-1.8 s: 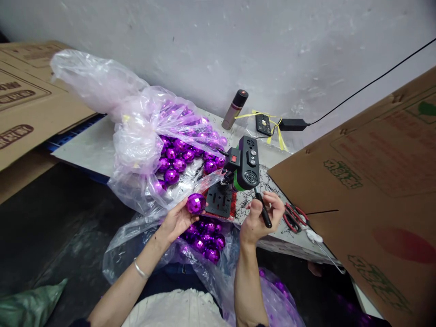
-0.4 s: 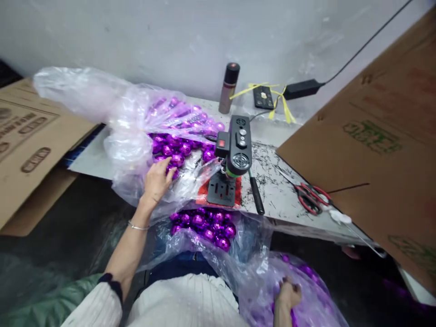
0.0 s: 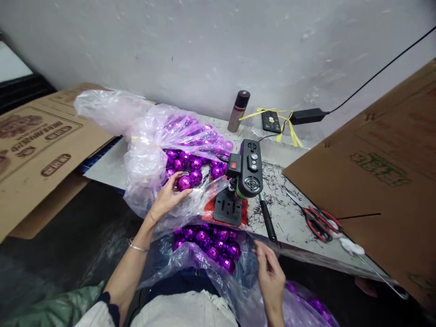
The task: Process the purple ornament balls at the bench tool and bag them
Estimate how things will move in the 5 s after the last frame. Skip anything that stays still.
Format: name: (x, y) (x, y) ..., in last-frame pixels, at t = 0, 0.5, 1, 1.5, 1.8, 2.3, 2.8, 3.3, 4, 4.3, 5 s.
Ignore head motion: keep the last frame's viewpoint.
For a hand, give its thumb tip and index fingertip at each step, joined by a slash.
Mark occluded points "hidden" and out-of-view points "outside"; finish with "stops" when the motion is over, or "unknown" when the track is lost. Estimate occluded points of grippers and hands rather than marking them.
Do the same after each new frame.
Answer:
drill press lever with black grip: (268, 220) (268, 220) (268, 220) (268, 220) (268, 220) (261, 227) (256, 226) (258, 228) (261, 227) (262, 227) (266, 225)
purple ornament ball: (185, 183) (211, 216) (223, 200) (227, 201) (230, 203) (232, 203) (233, 204) (233, 204) hidden hidden hidden
purple ornament ball: (196, 177) (196, 177) (196, 177) (196, 177) (196, 177) (196, 177) (196, 177) (196, 177) (203, 178) (196, 174) (218, 199)
left hand: (191, 189)/(185, 175) (214, 215)/(214, 205) (228, 204)/(221, 192) (232, 207)/(227, 193) (237, 212)/(231, 194) (237, 212)/(231, 194) (238, 212)/(232, 195) (238, 211)/(233, 194) (208, 179)/(199, 174) (204, 178)/(194, 168) (220, 199)/(218, 189)
right hand: (259, 251)/(256, 244) (214, 228)/(220, 212) (226, 241)/(221, 231) (247, 241)/(243, 228) (258, 236)/(268, 222) (259, 222)/(246, 227) (258, 227)/(245, 229) (260, 222)/(248, 230) (261, 219)/(248, 229) (261, 218)/(248, 228) (265, 214)/(251, 226)

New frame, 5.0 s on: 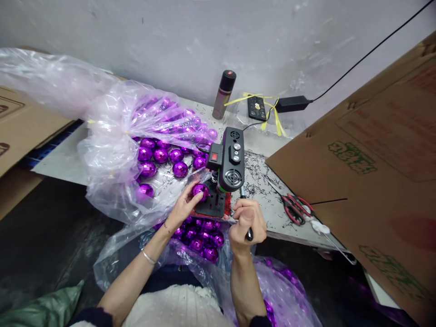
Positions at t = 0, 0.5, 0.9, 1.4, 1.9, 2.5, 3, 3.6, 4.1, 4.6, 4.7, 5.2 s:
drill press lever with black grip: (247, 221) (246, 220) (245, 221) (238, 221) (236, 221) (251, 217) (242, 220) (252, 215) (250, 218) (238, 221) (237, 221) (231, 220)
purple ornament ball: (200, 192) (211, 193) (214, 195) (215, 196) (215, 195) (212, 199) hidden hidden hidden hidden hidden hidden
purple ornament ball: (180, 169) (180, 169) (180, 169) (180, 169) (180, 169) (180, 169) (183, 167) (202, 193) (215, 194) stops
left hand: (202, 192)/(201, 181) (215, 200)/(210, 184) (219, 202)/(213, 185) (220, 203)/(214, 186) (221, 202)/(214, 185) (216, 212)/(212, 191) (188, 166)/(179, 162) (208, 198)/(203, 184) (218, 201)/(214, 185) stops
right hand: (246, 209)/(232, 221) (243, 210)/(230, 219) (245, 211)/(230, 220) (239, 219)/(225, 222) (238, 220)/(224, 222) (248, 206)/(234, 218) (242, 212)/(227, 222) (252, 200)/(236, 216) (248, 206)/(234, 218) (238, 219)/(224, 221) (239, 220)/(224, 222) (233, 218)/(222, 222)

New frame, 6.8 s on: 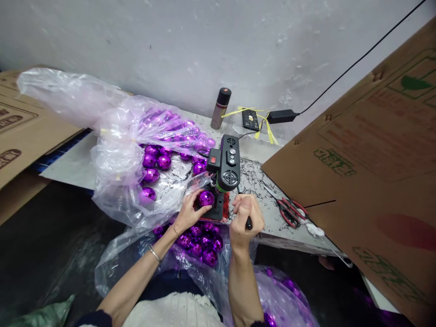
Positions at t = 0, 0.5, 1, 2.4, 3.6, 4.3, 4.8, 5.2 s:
drill press lever with black grip: (246, 213) (245, 214) (245, 215) (231, 219) (238, 218) (239, 218) (238, 219) (234, 220)
purple ornament ball: hidden hidden hidden hidden (184, 178) (208, 196) (214, 198) (214, 198)
left hand: (210, 206)/(204, 190) (217, 205)/(212, 189) (217, 206)/(212, 190) (217, 206)/(214, 190) (188, 177)/(187, 170) (212, 202)/(206, 188) (216, 206)/(212, 190) (217, 206)/(212, 191)
right hand: (244, 200)/(233, 215) (244, 202)/(232, 215) (244, 203)/(232, 215) (231, 217)/(221, 223) (237, 209)/(226, 220) (238, 209)/(227, 219) (236, 212)/(225, 219) (234, 218)/(222, 221)

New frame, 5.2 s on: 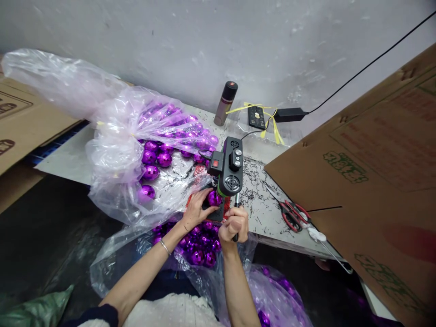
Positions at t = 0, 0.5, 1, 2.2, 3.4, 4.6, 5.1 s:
drill press lever with black grip: (236, 224) (235, 224) (252, 219) (246, 222) (241, 225) (231, 224) (245, 224)
purple ornament ball: hidden hidden hidden (194, 200) (215, 198) (214, 199) (204, 214)
left hand: (217, 206)/(213, 190) (217, 206)/(214, 190) (213, 214)/(209, 196) (192, 190)/(196, 188) (218, 207)/(214, 189) (220, 206)/(214, 189) (208, 220)/(205, 198)
right hand: (236, 222)/(223, 224) (236, 222)/(223, 224) (250, 205)/(235, 220) (244, 211)/(231, 223) (239, 216)/(227, 223) (233, 222)/(221, 225) (245, 211)/(231, 223)

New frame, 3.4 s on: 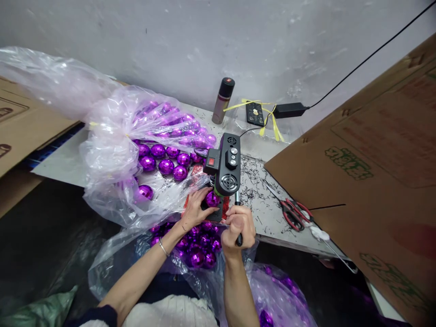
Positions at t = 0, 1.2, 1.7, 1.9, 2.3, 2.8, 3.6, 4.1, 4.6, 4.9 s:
drill press lever with black grip: (238, 226) (229, 225) (241, 226) (238, 224) (239, 224) (247, 220) (245, 222) (243, 223) (236, 225) (233, 225)
purple ornament ball: (213, 199) (212, 199) (200, 215) (185, 233) hidden hidden hidden hidden hidden hidden
purple ornament ball: (180, 173) (180, 173) (180, 173) (180, 173) (183, 171) (201, 201) (212, 199) stops
left hand: (217, 207)/(212, 189) (218, 206)/(213, 189) (206, 221)/(203, 198) (184, 185)/(183, 173) (187, 177)/(186, 165) (206, 206)/(201, 191) (215, 207)/(210, 191) stops
right hand: (236, 218)/(223, 225) (230, 223)/(218, 226) (242, 212)/(228, 225) (238, 215)/(224, 226) (238, 215)/(225, 227) (246, 206)/(231, 221) (243, 210)/(230, 222) (241, 212)/(228, 224) (235, 219)/(222, 225) (232, 222)/(220, 225)

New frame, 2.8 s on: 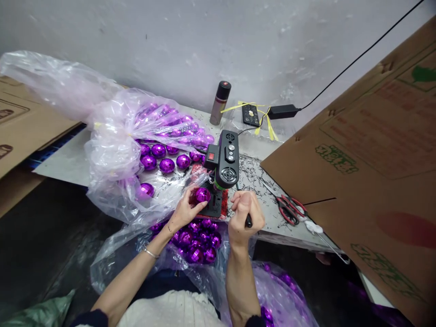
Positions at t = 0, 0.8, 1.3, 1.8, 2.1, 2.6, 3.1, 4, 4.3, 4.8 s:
drill press lever with black grip: (245, 210) (243, 212) (242, 214) (235, 217) (232, 217) (232, 218) (238, 217) (237, 217) (243, 214) (244, 213)
purple ornament ball: (202, 196) (212, 195) (212, 195) (212, 195) (212, 194) (212, 194) (211, 196) hidden hidden hidden
purple ornament ball: (183, 162) (183, 162) (183, 162) (183, 162) (183, 162) (183, 162) (183, 162) (172, 164) (187, 188) (210, 194)
left hand: (206, 202)/(201, 188) (215, 203)/(209, 189) (215, 203)/(211, 187) (215, 204)/(210, 189) (214, 203)/(210, 189) (215, 203)/(210, 190) (216, 202)/(210, 188) (176, 169)/(171, 157) (191, 188)/(188, 179) (213, 203)/(208, 188)
right hand: (243, 197)/(231, 212) (241, 201)/(229, 213) (239, 203)/(227, 215) (234, 211)/(222, 218) (231, 214)/(220, 219) (232, 216)/(220, 219) (239, 208)/(225, 217) (236, 208)/(224, 219) (242, 202)/(228, 215) (243, 200)/(230, 214)

